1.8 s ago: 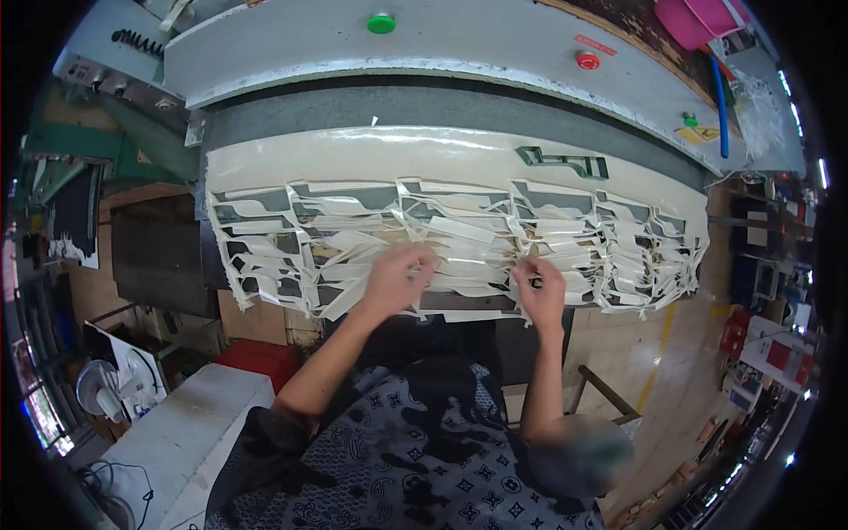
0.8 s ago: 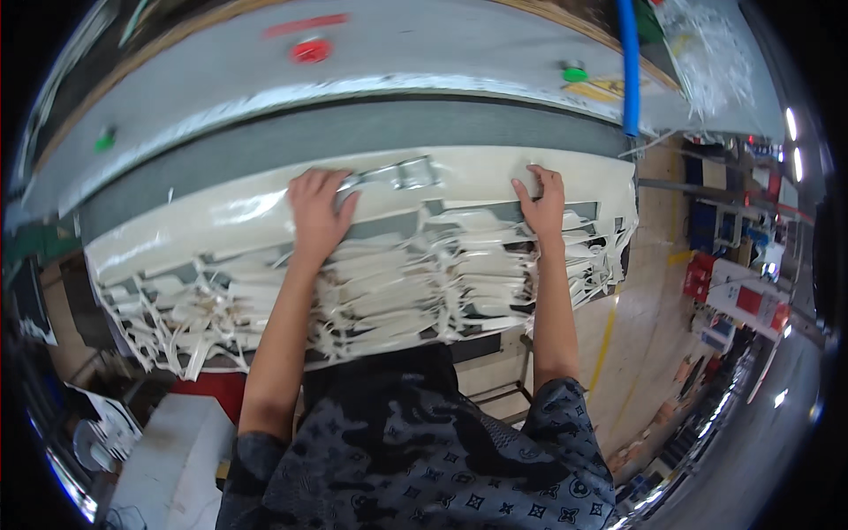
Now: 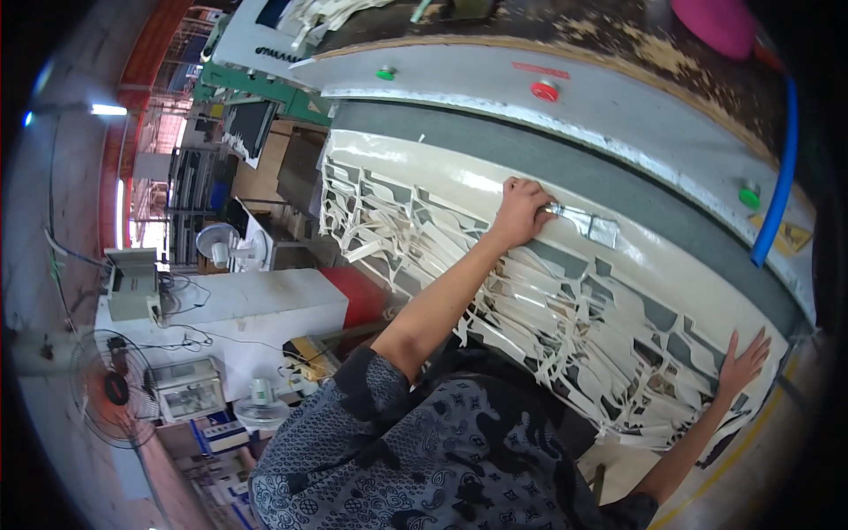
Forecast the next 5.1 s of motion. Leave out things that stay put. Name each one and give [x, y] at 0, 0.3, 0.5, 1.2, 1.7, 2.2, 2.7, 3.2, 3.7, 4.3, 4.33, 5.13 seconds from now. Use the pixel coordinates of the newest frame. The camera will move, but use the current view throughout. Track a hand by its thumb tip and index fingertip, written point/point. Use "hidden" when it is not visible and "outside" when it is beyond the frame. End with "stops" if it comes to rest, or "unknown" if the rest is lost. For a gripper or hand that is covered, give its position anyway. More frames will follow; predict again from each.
green metal cutting die: [575, 219] [489, 179] [397, 159] [361, 154] [374, 157] [340, 151] [373, 158] [371, 164] [372, 161] [372, 158] [373, 158] [391, 149]
left hand: [552, 216]/[554, 202] [467, 184]/[466, 172] [381, 164]/[380, 155] [349, 157]/[335, 139] [353, 158]/[343, 140] [323, 173]/[329, 167] [352, 157]/[349, 135] [349, 162]/[343, 141] [348, 162]/[344, 140] [348, 158]/[346, 138] [348, 159]/[346, 138] [360, 157]/[356, 134]
right hand: [740, 333]/[766, 325] [742, 335]/[768, 333] [583, 251]/[606, 240] [376, 167]/[382, 144] [381, 171]/[389, 152] [305, 206]/[303, 191] [380, 173]/[388, 155] [386, 179]/[391, 164] [386, 177]/[391, 162] [386, 175]/[388, 160] [387, 175]/[389, 160] [405, 167]/[409, 152]

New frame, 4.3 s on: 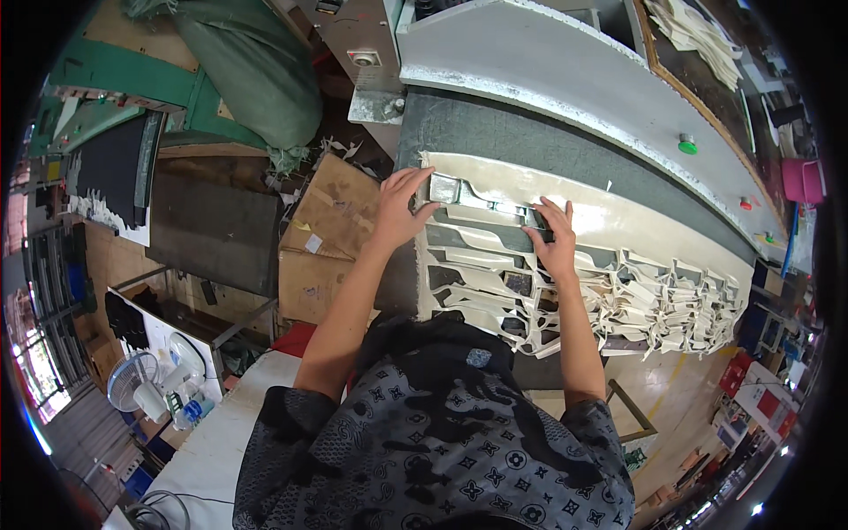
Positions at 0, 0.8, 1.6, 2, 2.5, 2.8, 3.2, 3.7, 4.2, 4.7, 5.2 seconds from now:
green metal cutting die: [484, 201] [499, 184] [503, 189] [506, 189] [488, 203] [483, 202] [478, 203] [480, 201] [481, 206] [486, 208] [486, 146]
cream layered sheet with cut-outs: [603, 272] [603, 272] [603, 272] [603, 272] [603, 272] [603, 272] [603, 272] [603, 272] [603, 272] [603, 272] [615, 226]
grey sliding cutting board: [599, 156] [599, 156] [599, 156] [599, 156] [599, 156] [599, 156] [599, 156] [599, 156] [599, 156] [599, 156] [406, 186]
left hand: [437, 206]/[432, 170] [455, 201]/[448, 161] [452, 200]/[445, 160] [458, 204]/[452, 165] [439, 208]/[433, 171] [433, 206]/[427, 172] [430, 206]/[423, 173] [431, 206]/[425, 172] [431, 208]/[425, 174] [434, 211]/[425, 175] [544, 299]/[550, 280]
right hand: [526, 230]/[534, 209] [541, 214]/[548, 194] [542, 212]/[552, 192] [545, 217]/[557, 199] [530, 229]/[543, 213] [526, 228]/[537, 212] [522, 233]/[534, 213] [526, 229]/[535, 212] [528, 231]/[537, 216] [530, 234]/[540, 219] [571, 200]/[579, 184]

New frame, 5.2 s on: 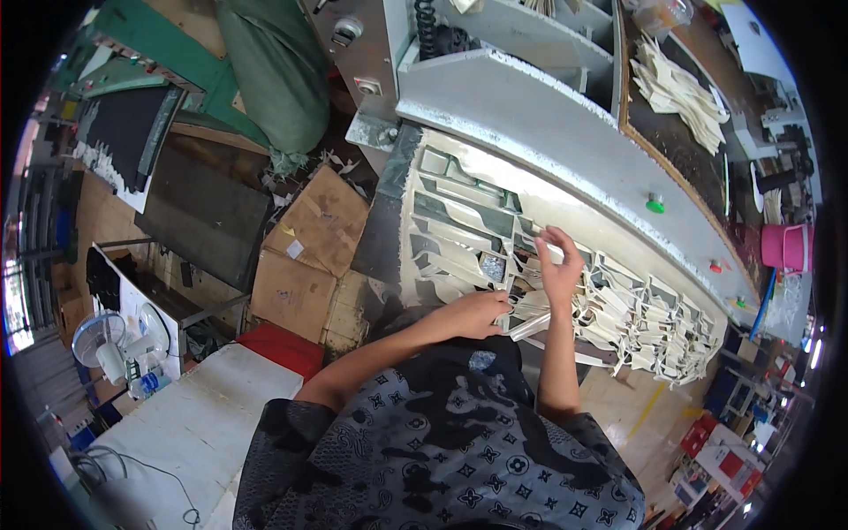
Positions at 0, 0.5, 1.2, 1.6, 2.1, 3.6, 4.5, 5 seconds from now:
green metal cutting die: [470, 180] hidden hidden hidden [462, 212] [458, 225] stops
cream layered sheet with cut-outs: [583, 276] [583, 253] [598, 269] [593, 264] [559, 310] stops
grey sliding cutting board: [394, 205] [395, 190] [397, 186] [397, 191] [576, 209] stops
left hand: [500, 331]/[508, 314] [517, 289]/[523, 271] [511, 288]/[517, 259] [507, 295]/[512, 271] [479, 227]/[489, 213] [418, 214]/[418, 183] [419, 211]/[413, 184] [426, 213]/[417, 185]
right hand: [540, 242]/[551, 228] [618, 206]/[616, 222] [544, 304]/[560, 285] [542, 308]/[557, 293] [525, 252]/[539, 232] [487, 249]/[505, 225] [491, 250]/[511, 225] [498, 248]/[517, 222]

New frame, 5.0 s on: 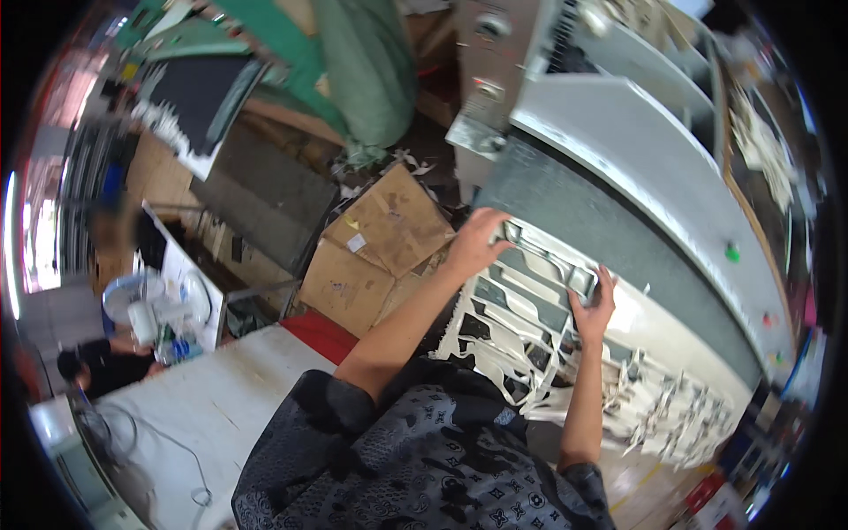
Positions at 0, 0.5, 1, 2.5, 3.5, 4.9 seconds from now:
green metal cutting die: [546, 258] [545, 245] [542, 243] [550, 260] [554, 257] [569, 253]
left hand: [513, 245]/[509, 215] [537, 242]/[533, 212] [533, 233]/[528, 201] [510, 239]/[509, 209] [511, 240]/[509, 211] [518, 330]/[523, 303]
right hand: [572, 291]/[595, 269] [572, 287]/[599, 262] [572, 286]/[603, 262] [565, 296]/[595, 270] [570, 290]/[587, 283] [597, 322]/[635, 305]

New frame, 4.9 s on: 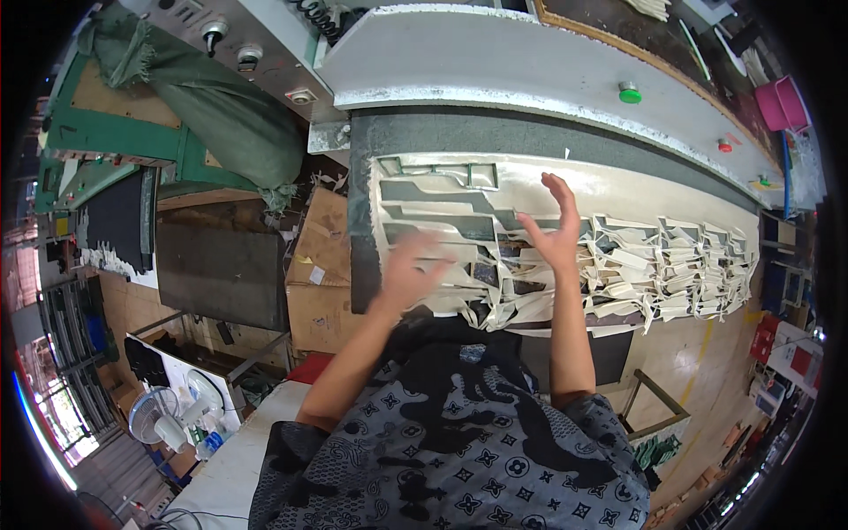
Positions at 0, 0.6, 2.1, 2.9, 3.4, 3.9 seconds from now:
green metal cutting die: [440, 174] [440, 174] [440, 174] [349, 152] [351, 226] [291, 275]
cream layered sheet with cut-outs: [583, 245] [580, 224] [582, 223] [587, 228] stops
grey sliding cutting board: [563, 136] [365, 221] [362, 216] [558, 130] stops
stack of cream cut pieces: hidden hidden hidden [375, 146] [376, 221] [592, 237]
left hand: [449, 261]/[436, 234] [490, 303]/[499, 286] [488, 255]/[482, 230] [378, 176]/[347, 134] [347, 246]/[359, 226] [269, 295]/[284, 267]
right hand: [520, 211]/[549, 174] [582, 200]/[587, 219] [525, 285]/[535, 274] [512, 188]/[513, 171] [364, 255]/[366, 199] [664, 237]/[650, 217]

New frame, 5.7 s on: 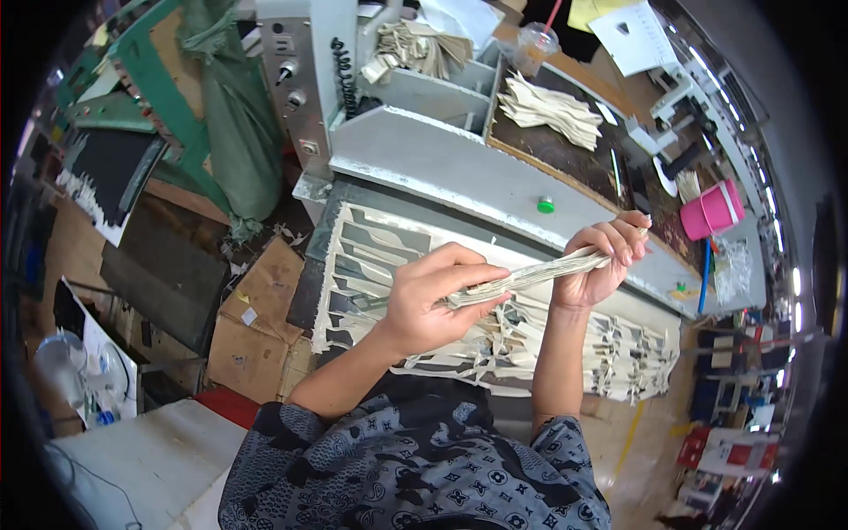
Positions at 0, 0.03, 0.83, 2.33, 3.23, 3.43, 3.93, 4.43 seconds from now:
stack of cream cut pieces: [543, 272] [544, 273] [561, 259] [589, 268] [605, 288] [601, 295] [599, 296] [615, 328]
left hand: [503, 302]/[504, 271] [502, 301]/[504, 271] [514, 253]/[487, 242] [540, 275]/[552, 265] [554, 303]/[556, 295] [552, 316]/[549, 302] [552, 324]/[543, 309] [556, 324]/[560, 306]
right hand: [649, 233]/[652, 225] [651, 238]/[652, 228] [608, 285]/[619, 276] [629, 285]/[635, 279] [656, 271]/[658, 258] [663, 275]/[663, 259] [658, 269]/[657, 254] [685, 296]/[687, 285]

